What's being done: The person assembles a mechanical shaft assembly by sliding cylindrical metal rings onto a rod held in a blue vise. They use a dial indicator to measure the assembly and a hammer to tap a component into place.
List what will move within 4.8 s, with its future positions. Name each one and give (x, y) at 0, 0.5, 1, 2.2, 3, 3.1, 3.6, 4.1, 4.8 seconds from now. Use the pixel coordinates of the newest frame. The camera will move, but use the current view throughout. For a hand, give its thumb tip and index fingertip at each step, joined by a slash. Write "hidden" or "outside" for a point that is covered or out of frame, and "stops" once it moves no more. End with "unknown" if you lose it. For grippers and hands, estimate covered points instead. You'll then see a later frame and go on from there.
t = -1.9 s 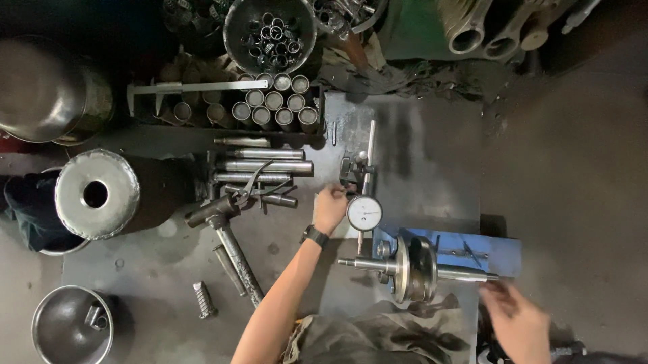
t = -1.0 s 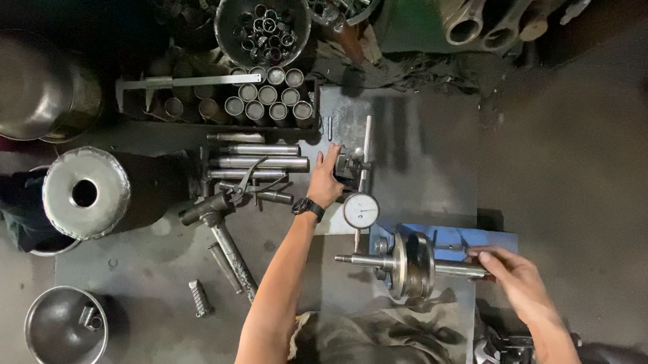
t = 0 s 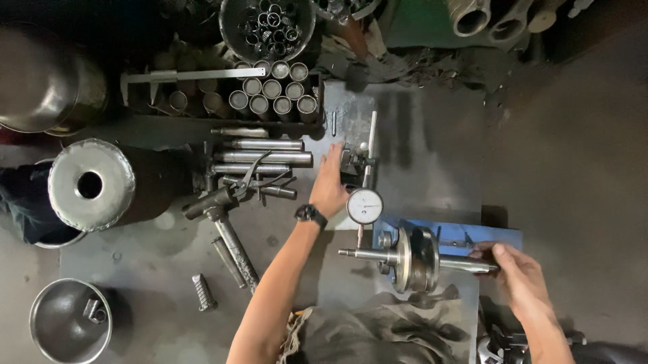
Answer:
steel crankshaft assembly: (416, 259) (413, 256) (415, 257) (416, 259) (403, 261) (404, 259) (407, 263) stops
dial indicator on magnetic stand: (364, 205) (360, 203) (365, 203) (363, 205) (351, 209) (350, 208) (355, 206) stops
left hand: (346, 187)/(340, 148) (338, 180)/(339, 189) (372, 171)/(377, 179) (337, 179)/(347, 179) (336, 183)/(340, 149) (339, 183)/(343, 151) (347, 179)/(340, 137) stops
right hand: (494, 249)/(481, 253) (502, 242)/(486, 245) (503, 244)/(485, 247) (502, 247)/(484, 249) (500, 240)/(479, 241) (506, 241)/(481, 242) (498, 246)/(478, 244) (474, 258)/(465, 258) (472, 266)/(467, 268)

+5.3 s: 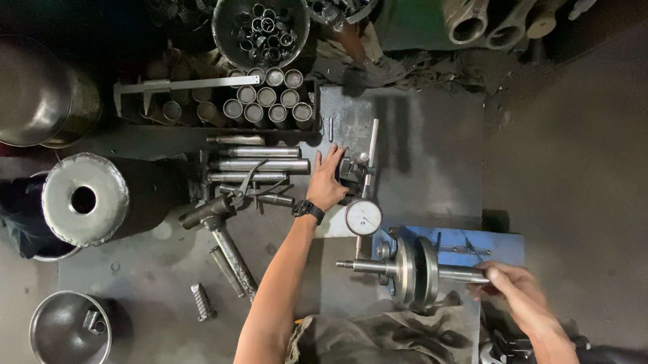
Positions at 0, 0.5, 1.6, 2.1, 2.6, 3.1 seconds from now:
right hand: (486, 278)/(477, 270) (479, 289)/(477, 269) (481, 280)/(476, 277) (484, 271)/(475, 279) (478, 289)/(478, 271) (479, 285)/(477, 275)

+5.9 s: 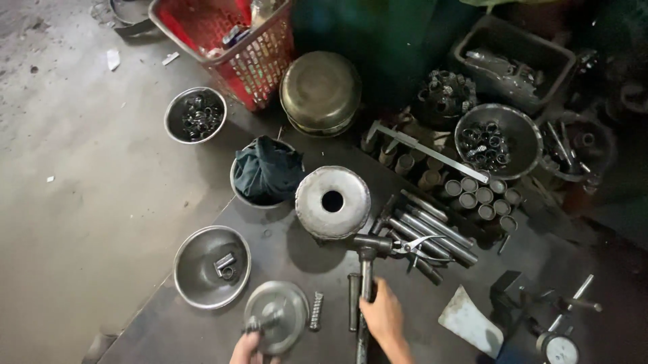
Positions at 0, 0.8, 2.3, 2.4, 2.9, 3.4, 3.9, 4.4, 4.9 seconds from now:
steel crankshaft assembly: (274, 317) (307, 263) (310, 270) (311, 270) (312, 293) outside outside outside outside
metal-handled hammer: (367, 277) (455, 305) (427, 302) (419, 318) (399, 319) stops
left hand: (256, 323)/(269, 312) (282, 269)/(299, 273) (292, 271)/(300, 273) (293, 271)/(300, 274) (295, 302)/(308, 305) outside outside outside outside
right hand: (363, 290)/(376, 278) (431, 322)/(438, 303) (419, 311)/(428, 291) (414, 327)/(430, 302) (425, 347)/(436, 309) outside outside outside outside

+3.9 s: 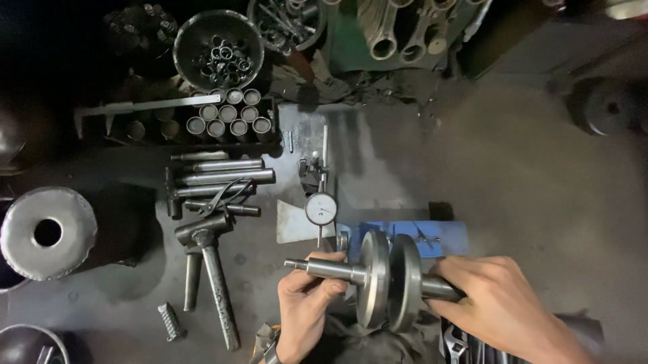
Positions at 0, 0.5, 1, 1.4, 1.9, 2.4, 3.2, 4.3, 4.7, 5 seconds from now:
steel crankshaft assembly: (388, 280) (372, 261) (365, 255) (367, 256) (372, 256) (372, 255) (372, 255) (371, 254) (370, 252) (366, 247)
left hand: (345, 283)/(343, 267) (341, 275)/(340, 263) (338, 265)/(338, 261) (346, 272)/(333, 244) (352, 273)/(343, 249) (352, 272)/(343, 249) (351, 271)/(343, 249) (340, 272)/(337, 249) (329, 272)/(334, 268) (328, 274)/(332, 276)
right hand: (439, 302)/(439, 276) (417, 278)/(416, 252) (399, 267)/(401, 244) (426, 255)/(419, 246) (433, 258)/(428, 256) (436, 252)/(432, 258) (433, 258)/(430, 254) (433, 248)/(428, 256) (425, 268)/(422, 246) (409, 264)/(411, 243)

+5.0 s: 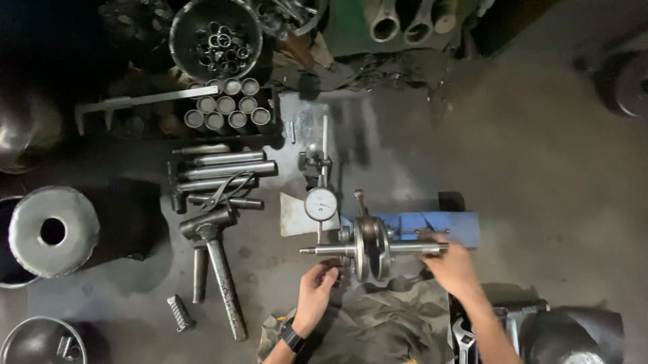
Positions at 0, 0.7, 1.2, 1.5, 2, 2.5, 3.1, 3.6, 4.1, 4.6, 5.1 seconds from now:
left hand: (335, 270)/(339, 271) (338, 274)/(342, 269) (336, 273)/(339, 269) (336, 276)/(339, 272) (335, 278)/(338, 273) (333, 278)/(338, 274) (338, 278)/(342, 275) (333, 269)/(332, 248) (344, 270)/(339, 247) (344, 271)/(336, 246) (329, 269)/(329, 249)
right hand: (417, 258)/(420, 237) (406, 231)/(404, 221) (393, 246)/(390, 220) (373, 240)/(372, 207) (377, 244)/(372, 212) (388, 249)/(390, 214) (397, 230)/(412, 244) (425, 231)/(422, 251) (421, 254)/(418, 237) (420, 250)/(417, 243) (417, 241)/(412, 248)

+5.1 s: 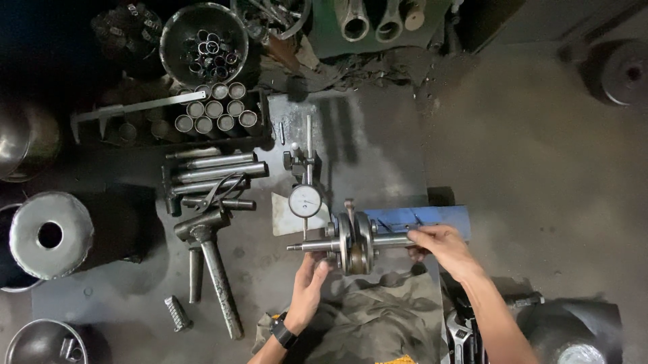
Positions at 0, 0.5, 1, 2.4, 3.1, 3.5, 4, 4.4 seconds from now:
left hand: (325, 263)/(325, 244) (328, 268)/(330, 260) stops
right hand: (413, 234)/(408, 241) (396, 243)/(396, 216) (391, 247)/(382, 226) (420, 210)/(410, 221) (408, 252)/(404, 227) (414, 240)/(411, 239) (419, 235)/(412, 238) (414, 252)/(410, 229)

